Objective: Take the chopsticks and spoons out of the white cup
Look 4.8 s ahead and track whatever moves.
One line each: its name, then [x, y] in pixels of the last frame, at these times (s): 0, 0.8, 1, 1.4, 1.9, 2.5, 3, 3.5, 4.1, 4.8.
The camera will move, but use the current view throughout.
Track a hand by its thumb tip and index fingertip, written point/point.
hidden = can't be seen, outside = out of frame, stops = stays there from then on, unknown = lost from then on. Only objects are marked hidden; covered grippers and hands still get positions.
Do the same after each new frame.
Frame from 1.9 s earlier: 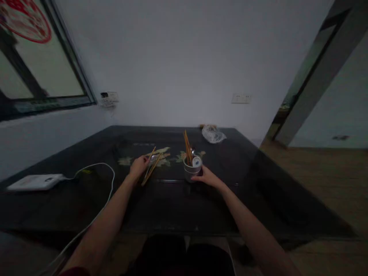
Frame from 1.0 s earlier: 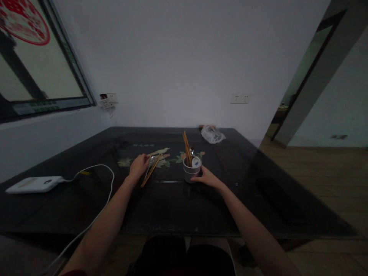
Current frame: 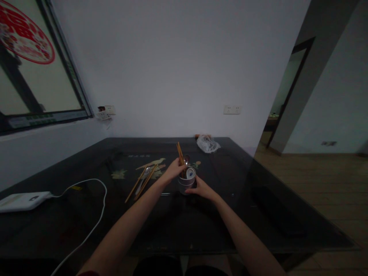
bunch of chopsticks with white ceramic spoon: [184, 165] [185, 165] [185, 165] [185, 165] [185, 165] [185, 165] [183, 163] [169, 148] [148, 164] [134, 174]
left hand: [187, 166]/[187, 160] [188, 165]/[189, 162] [189, 166]/[190, 163] [190, 173]/[191, 169] [191, 174]/[191, 172] [190, 172]/[192, 170] [188, 164]/[191, 165] [172, 145]/[177, 149] unknown

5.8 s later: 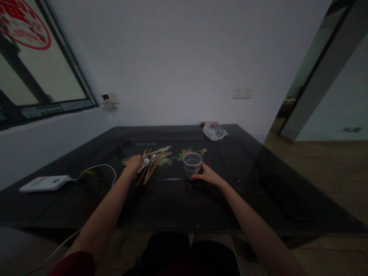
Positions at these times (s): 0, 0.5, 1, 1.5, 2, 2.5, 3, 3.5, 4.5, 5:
white cup: [193, 166] [193, 166] [193, 166] [193, 166] [193, 166] [193, 166] [193, 166] [193, 166] [193, 165] [154, 147]
left hand: [145, 160]/[141, 161] [145, 163]/[144, 161] [146, 164]/[146, 160] [145, 163]/[145, 161] [143, 164]/[141, 163] [144, 164]/[142, 165] [137, 162]/[136, 164] [140, 163]/[139, 166] [197, 176]/[191, 159] [163, 154]/[154, 144]

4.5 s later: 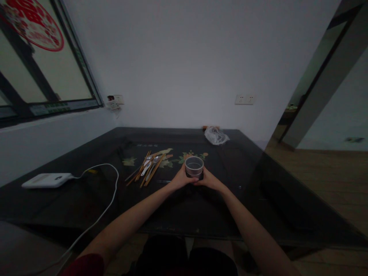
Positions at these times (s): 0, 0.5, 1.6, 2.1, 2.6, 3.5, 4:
white cup: [194, 169] [157, 149] [130, 156] stops
left hand: [198, 180]/[193, 162] [166, 156]/[157, 146] [137, 160]/[128, 156] [138, 160]/[127, 155] [129, 150]/[117, 144] [190, 176]/[188, 181] [190, 176]/[188, 180]
right hand: [193, 185]/[194, 162] [194, 185]/[195, 164] [197, 177]/[194, 175] [196, 177]/[194, 175] [197, 177]/[194, 175] [196, 173]/[200, 181] [196, 174]/[199, 181]

